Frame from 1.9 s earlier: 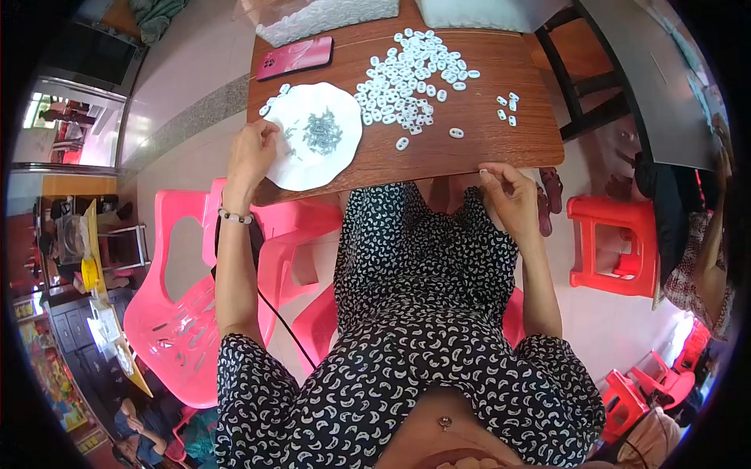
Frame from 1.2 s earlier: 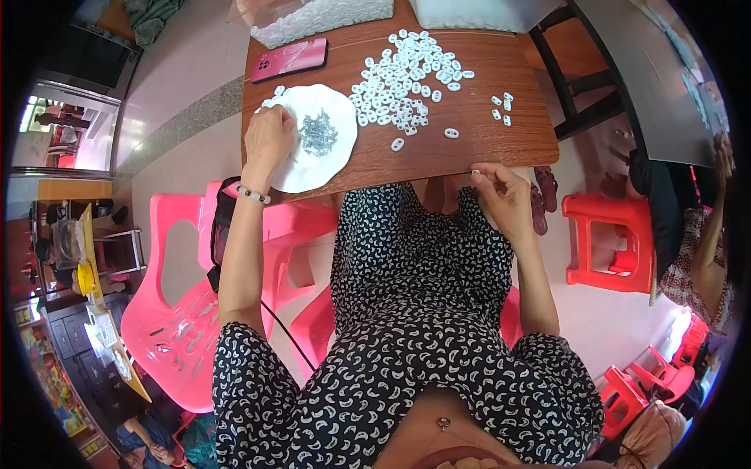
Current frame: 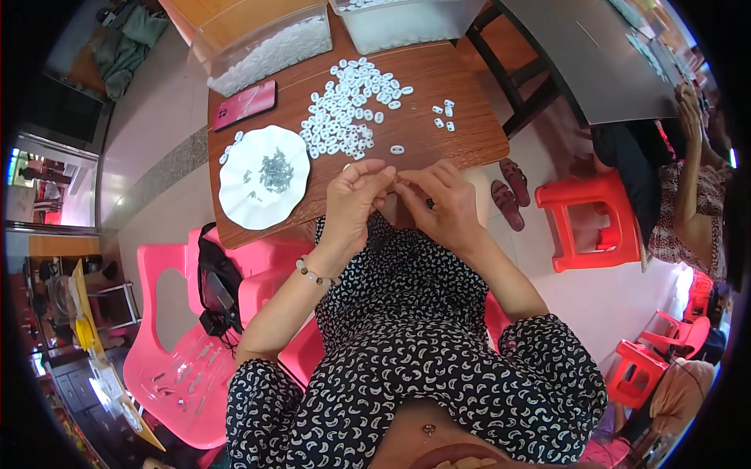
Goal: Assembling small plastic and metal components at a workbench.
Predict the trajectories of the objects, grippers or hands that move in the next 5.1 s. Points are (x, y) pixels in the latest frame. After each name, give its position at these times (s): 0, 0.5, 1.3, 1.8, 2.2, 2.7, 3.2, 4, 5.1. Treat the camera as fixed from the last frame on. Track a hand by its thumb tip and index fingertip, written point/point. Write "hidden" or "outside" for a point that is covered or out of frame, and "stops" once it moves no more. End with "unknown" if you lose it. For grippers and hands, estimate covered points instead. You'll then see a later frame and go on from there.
small white plastic housing: (397, 178) (407, 181) (419, 182) (418, 189) (416, 192) (415, 196) (415, 189) (413, 195) (438, 179)
tiny metal spring: (394, 172) (405, 177) (408, 185) (411, 187) (412, 189) (411, 193) (412, 188) (410, 194) hidden
left hand: (390, 171)/(384, 165) (401, 176)/(400, 175) (403, 184)/(409, 186) (405, 184)/(408, 189) (407, 186)/(410, 193) (410, 191)/(409, 196) (406, 184)/(411, 192) (403, 189)/(410, 196) (287, 155)/(286, 149)
right hand: (407, 186)/(406, 176) (418, 187)/(417, 180) (426, 185)/(420, 180) (425, 189)/(422, 197) (423, 192)/(423, 198) (420, 195)/(420, 200) (421, 189)/(422, 196) (419, 194)/(421, 203) (443, 177)/(440, 185)

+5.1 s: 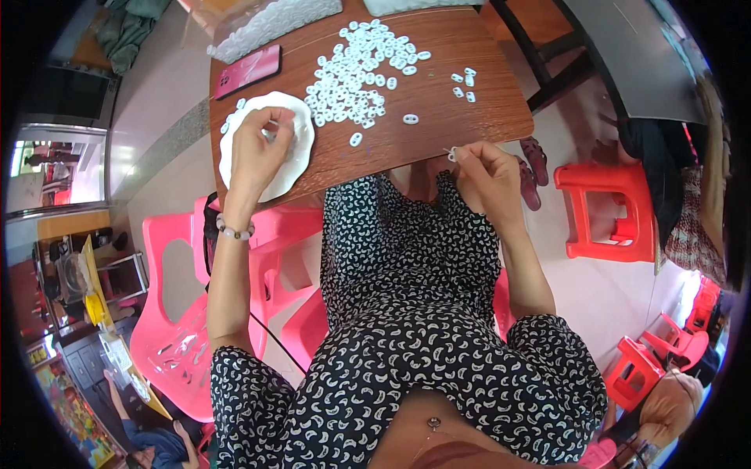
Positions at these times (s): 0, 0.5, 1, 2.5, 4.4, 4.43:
small white plastic housing: (453, 154) (438, 161) (440, 162) (429, 176) (435, 194) (435, 194)
white oval two-hole plastic cover: (356, 140) (356, 140) (356, 140) (410, 170) (430, 189) (430, 189)
left hand: (288, 124)/(287, 117) (362, 137)/(355, 128) (350, 153)/(347, 140) (397, 170)/(407, 169) (413, 186)/(427, 194) (413, 186)/(428, 195)
right hand: (459, 153)/(455, 161) (445, 158)/(443, 168) (447, 161)/(445, 170) (434, 177)/(437, 186) (437, 202)/(418, 176) (437, 202)/(419, 176)

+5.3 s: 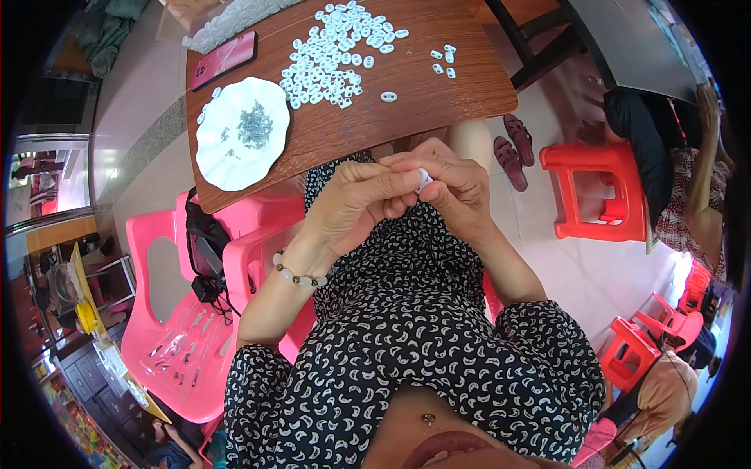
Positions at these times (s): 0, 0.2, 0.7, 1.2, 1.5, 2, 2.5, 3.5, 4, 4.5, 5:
small white plastic housing: (425, 181) (430, 180) (413, 148) (400, 124) (396, 35) outside hidden hidden hidden hidden hidden
white oval two-hole plastic cover: (422, 177) (427, 178) (412, 145) (400, 123) (395, 34) outside hidden hidden hidden hidden hidden
small white plastic housing: hidden hidden hidden hidden hidden hidden hidden (365, 78) (386, 122) (393, 136) (396, 142)
left hand: (406, 175)/(416, 182) (409, 177)/(420, 183) (397, 143)/(408, 155) (377, 118)/(399, 136) (358, 122)/(380, 135) (319, 117)/(337, 125) (359, 136)/(374, 147) (358, 140)/(374, 146) (367, 128)/(382, 139) (381, 133)/(392, 147) (372, 139)/(375, 140)
right hand: (427, 197)/(397, 167) (425, 194)/(400, 166) (414, 153)/(392, 138) (399, 128)/(389, 115) (392, 35)/(385, 33) outside (400, 52)/(402, 49) (369, 76)/(374, 71) (389, 125)/(391, 119) (396, 142)/(397, 138) (399, 146)/(405, 150)

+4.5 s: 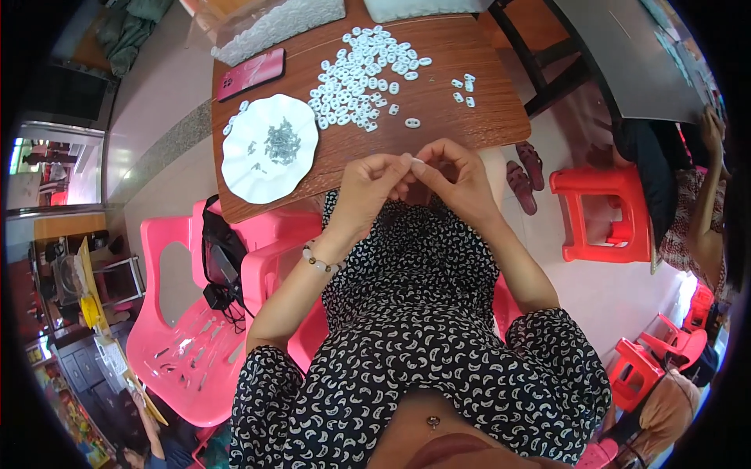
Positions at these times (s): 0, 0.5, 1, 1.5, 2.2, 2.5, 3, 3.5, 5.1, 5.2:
tiny metal spring: hidden hidden hidden (265, 150) (398, 166) (406, 167) (405, 168) (404, 170) (409, 157) (409, 158)
left hand: (406, 157)/(414, 170) (396, 162)/(398, 163) (258, 173)/(257, 164) (268, 157)/(264, 153) (391, 158)/(398, 132) (400, 160)/(408, 134) (401, 167)/(408, 138) (400, 169)/(397, 144) (395, 155)/(403, 154) (395, 156)/(403, 155)
right hand: (419, 166)/(419, 163) (422, 170)/(426, 174) (424, 170)/(427, 174) (415, 171)/(421, 174) (413, 167)/(415, 171) (419, 167)/(421, 172) (415, 172)/(418, 175) (414, 174)/(416, 179) (424, 164)/(424, 169) (424, 163)/(424, 170)

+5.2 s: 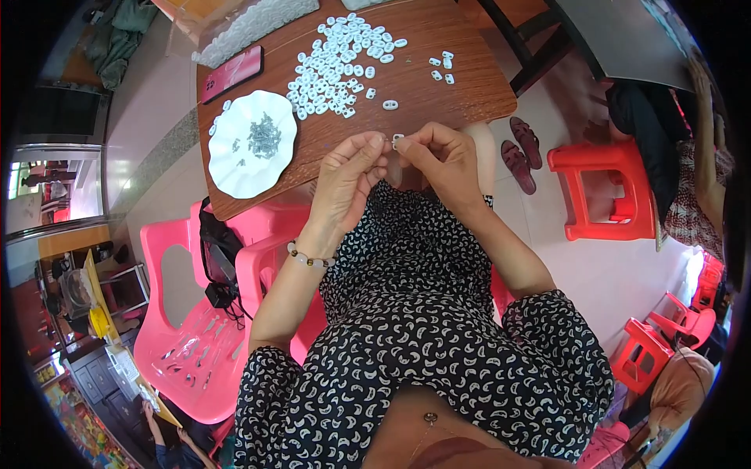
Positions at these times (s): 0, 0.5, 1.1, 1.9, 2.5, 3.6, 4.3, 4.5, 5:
small white plastic housing: (398, 140) (395, 142) (393, 143) (395, 147) (401, 137) (390, 153) (390, 148) (388, 147) (402, 139)
left hand: (373, 140)/(381, 138) (375, 145)/(385, 145) (374, 145)/(384, 147) (383, 150)/(388, 149) (373, 145)/(380, 144) (381, 147)/(382, 136) (378, 149)/(393, 154) (375, 147)/(389, 153) (378, 145)/(389, 145)

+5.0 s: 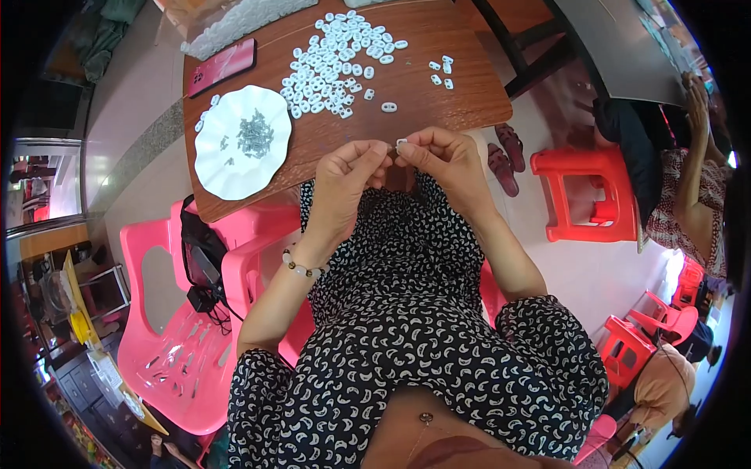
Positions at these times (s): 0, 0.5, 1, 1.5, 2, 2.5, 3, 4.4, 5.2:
small white plastic housing: (401, 143) (405, 150) (402, 154) (401, 158) (398, 161) (404, 152) (403, 154) (400, 159) (399, 162)
tiny metal spring: (391, 148) (395, 151) (396, 154) (396, 159) (394, 161) (397, 161) (396, 155) (396, 159) (395, 162)
left hand: (378, 148)/(388, 148) (385, 151)/(392, 153) (389, 154)/(394, 156) (391, 159)/(394, 162) (389, 159)/(392, 164) (380, 149)/(394, 155) (389, 156)/(392, 158) (389, 160)/(392, 162) (387, 161)/(392, 164)
right hand: (408, 149)/(403, 145) (412, 149)/(410, 153) (408, 154)/(407, 160) (405, 158)/(407, 165) (401, 161)/(404, 167) (410, 150)/(409, 158) (408, 154)/(408, 162) (405, 159)/(406, 166) (404, 161)/(406, 169)

